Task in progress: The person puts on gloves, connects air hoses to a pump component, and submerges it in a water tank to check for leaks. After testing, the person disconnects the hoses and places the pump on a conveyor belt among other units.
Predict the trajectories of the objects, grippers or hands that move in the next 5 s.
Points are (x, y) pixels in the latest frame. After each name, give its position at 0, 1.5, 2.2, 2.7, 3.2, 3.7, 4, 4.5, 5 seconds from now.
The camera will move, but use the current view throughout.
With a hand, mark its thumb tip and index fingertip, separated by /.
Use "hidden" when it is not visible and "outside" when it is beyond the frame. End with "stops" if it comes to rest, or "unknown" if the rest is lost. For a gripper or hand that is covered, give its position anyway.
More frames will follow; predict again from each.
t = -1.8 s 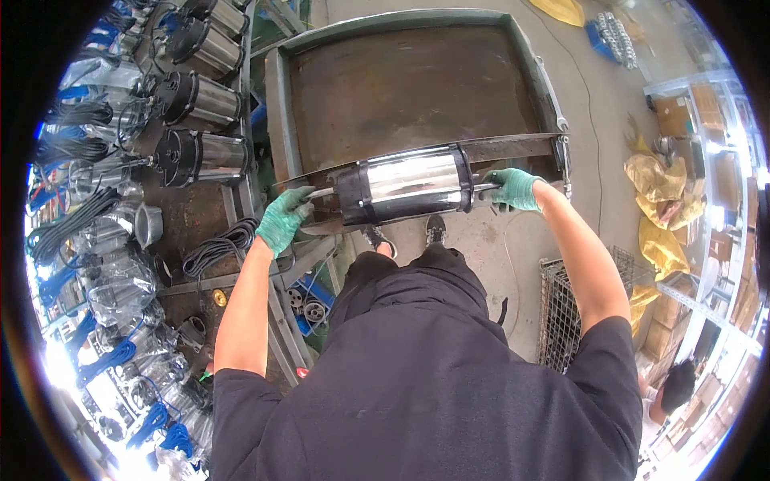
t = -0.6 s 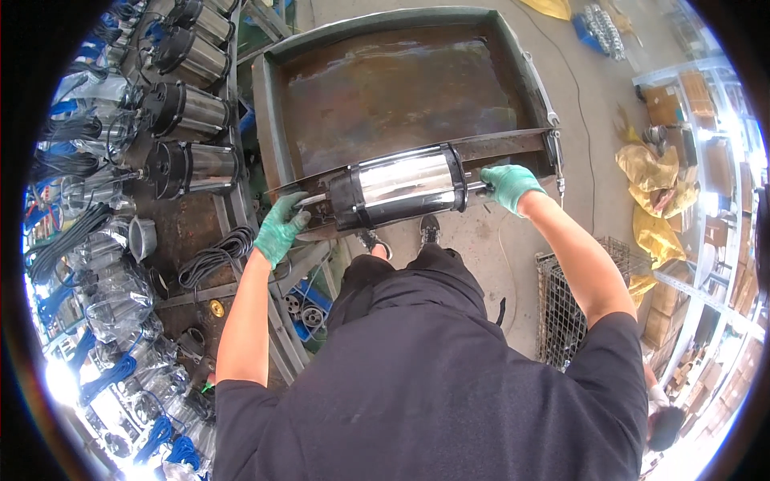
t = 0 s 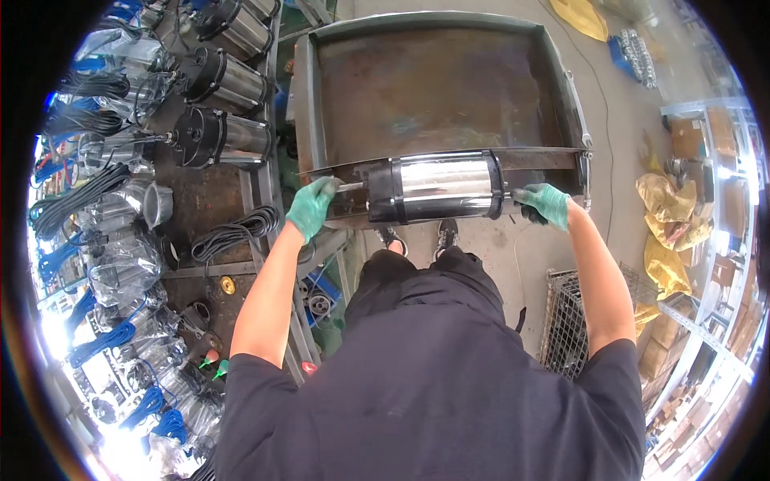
steel pump with black end caps: (436, 186) (432, 187) (430, 185) (429, 186) (435, 186) (435, 186) (430, 177) (440, 178) (346, 323)
coiled black power cable: (235, 233) (235, 233) (235, 233) (235, 233) (235, 232) (265, 215) (239, 235) (123, 351) outside
metal air hose fitting: (349, 188) (312, 181) stops
metal socket wrench: (513, 196) (516, 195) (528, 198) (519, 197) (581, 174) (605, 178) (605, 178) hidden hidden
left hand: (338, 184)/(338, 179) (308, 191)/(317, 199) (371, 211)/(354, 193) (346, 213)/(336, 199) (234, 226)/(247, 234) (256, 211)/(263, 206) (191, 239)/(202, 222) (133, 296)/(112, 288) unknown
right hand: (513, 189)/(521, 206) (527, 203)/(514, 181) (520, 179)/(510, 193) (512, 206)/(504, 191) (576, 179)/(577, 173) (518, 176)/(524, 169) (465, 180)/(475, 178) (499, 150)/(487, 146) (392, 269)/(386, 283)

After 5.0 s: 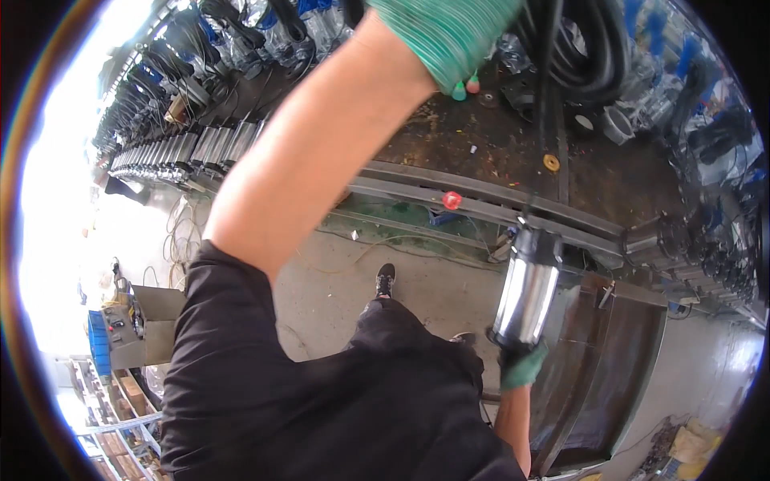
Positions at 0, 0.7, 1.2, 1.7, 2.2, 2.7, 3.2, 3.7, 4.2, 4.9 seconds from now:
steel pump with black end caps: (527, 289) (337, 140) (328, 137) (322, 133) (322, 133) (322, 133) (333, 137) (337, 142) (341, 143) (340, 147)
coiled black power cable: (577, 42) (261, 23) (297, 2) outside outside hidden hidden hidden outside outside
right hand: (544, 337)/(521, 321) (370, 177)/(349, 174) (364, 178)/(346, 195) (465, 229)/(448, 234) (440, 243)/(433, 247) (358, 193)/(374, 178) (353, 186)/(362, 177) (345, 195)/(358, 188) (494, 307)/(485, 306) (515, 393)/(500, 392)

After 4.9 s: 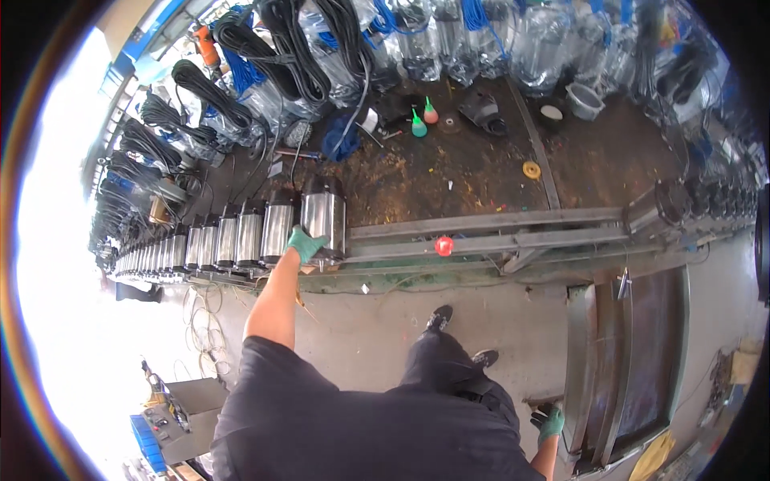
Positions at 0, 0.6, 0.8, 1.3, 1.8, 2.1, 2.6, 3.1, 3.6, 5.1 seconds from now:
steel pump with black end caps: (322, 219) (363, 215) stops
wheeled metal water tank: (632, 361) (632, 361) (632, 361) (645, 360) (644, 358) (644, 353) (657, 348) (668, 342) (665, 339) (659, 343)
left hand: (326, 240)/(300, 230) (380, 238)/(347, 227) (375, 239)/(349, 228) (360, 216)/(335, 195) (631, 313)/(627, 305) (632, 307)/(627, 301) (657, 301)/(650, 296) (670, 307)/(663, 303) (675, 317)/(666, 315) (672, 319)/(664, 316)
right hand: (558, 399)/(544, 401) (543, 355)/(532, 360) (544, 365)/(533, 368) (602, 412)/(602, 409) (623, 422)/(617, 424) (627, 419)/(620, 421) (652, 408)/(643, 413) (673, 398)/(663, 403) (672, 401)/(660, 409) (663, 403)/(647, 418)

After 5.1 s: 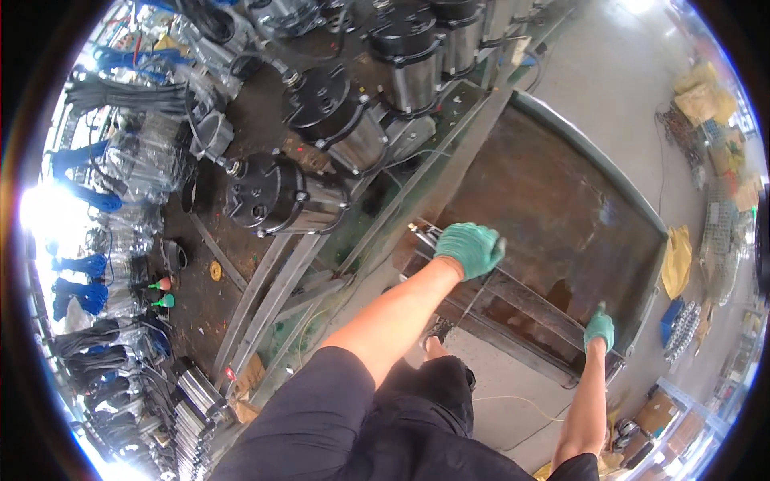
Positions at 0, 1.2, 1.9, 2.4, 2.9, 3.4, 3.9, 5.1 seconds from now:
wheeled metal water tank: (547, 228) (525, 239) (533, 257) stops
thin blue air hose: hidden hidden hidden hidden (505, 168) (505, 168) (505, 168) (494, 179)
left hand: (499, 241)/(486, 244) (478, 215)/(473, 198) (603, 424)/(609, 414) (650, 360)/(645, 353) (682, 255)/(678, 246) (652, 192)/(646, 189) (577, 167)/(575, 166) (569, 131)/(566, 131)
right hand: (602, 301)/(595, 322) outside (575, 447)/(567, 449) (634, 381)/(632, 379) (684, 292)/(683, 291) (617, 145)/(615, 145) (519, 137)/(516, 138) (491, 139)/(490, 136)

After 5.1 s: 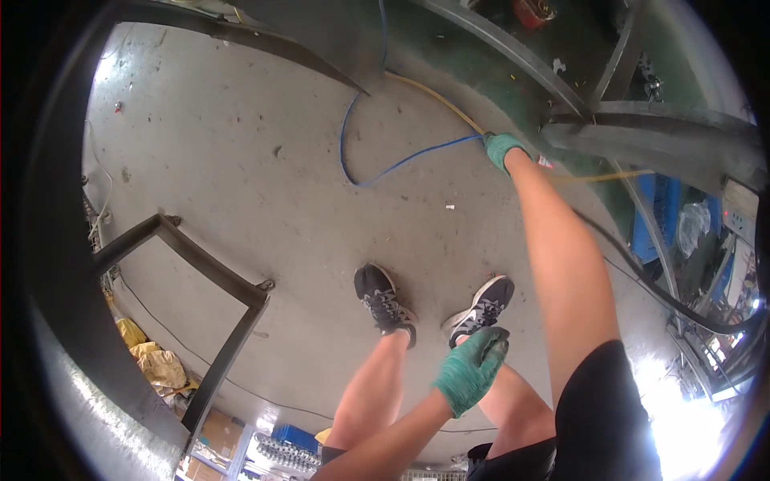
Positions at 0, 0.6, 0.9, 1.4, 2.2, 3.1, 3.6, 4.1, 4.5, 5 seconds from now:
thin blue air hose: (409, 156) (590, 25) (559, 38) (559, 38) (559, 38) (559, 38) (559, 38) (559, 38) (559, 38) hidden
thin yellow air hose: (463, 117) (463, 117) (463, 117) (463, 117) (485, 138) (510, 85) (519, 124) (519, 124) hidden hidden
left hand: (500, 346)/(502, 335) (515, 335)/(520, 327) (510, 349)/(515, 336) (510, 352)/(514, 338) (524, 356)/(524, 345) (520, 356)/(520, 342) (504, 345)/(508, 335) (309, 460)/(308, 448) outside outside

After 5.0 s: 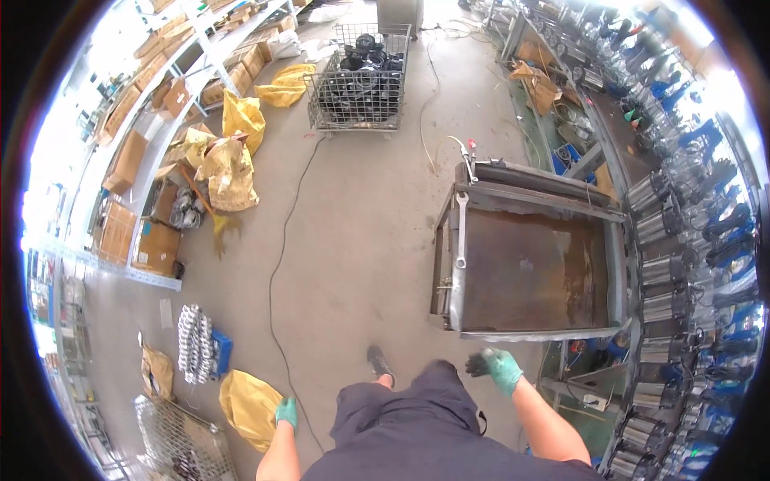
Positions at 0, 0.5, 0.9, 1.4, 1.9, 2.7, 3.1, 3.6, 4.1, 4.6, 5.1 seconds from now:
wheeled metal water tank: (532, 259) (532, 259) (532, 259) (532, 259) (532, 259) (546, 267) (541, 272) (545, 282) (549, 303) (545, 308) (526, 320)
left hand: (291, 398)/(290, 399) (268, 267)/(264, 268) (262, 205)/(262, 205) (403, 44)/(404, 49) (453, 56)/(451, 63) (599, 232)/(598, 234) (594, 237)/(594, 233) (600, 251)/(599, 247) (602, 265)/(600, 259) (601, 269)/(598, 265) (645, 226)/(651, 233)
right hand: (489, 344)/(470, 359) (422, 196)/(415, 204) (429, 110)/(425, 116) (495, 120)/(491, 127) (537, 183)/(536, 192) (507, 222)/(496, 221) (506, 222)/(496, 220) (517, 238)/(506, 234) (514, 267)/(502, 264) (505, 267)/(495, 264) (506, 273)/(493, 274)

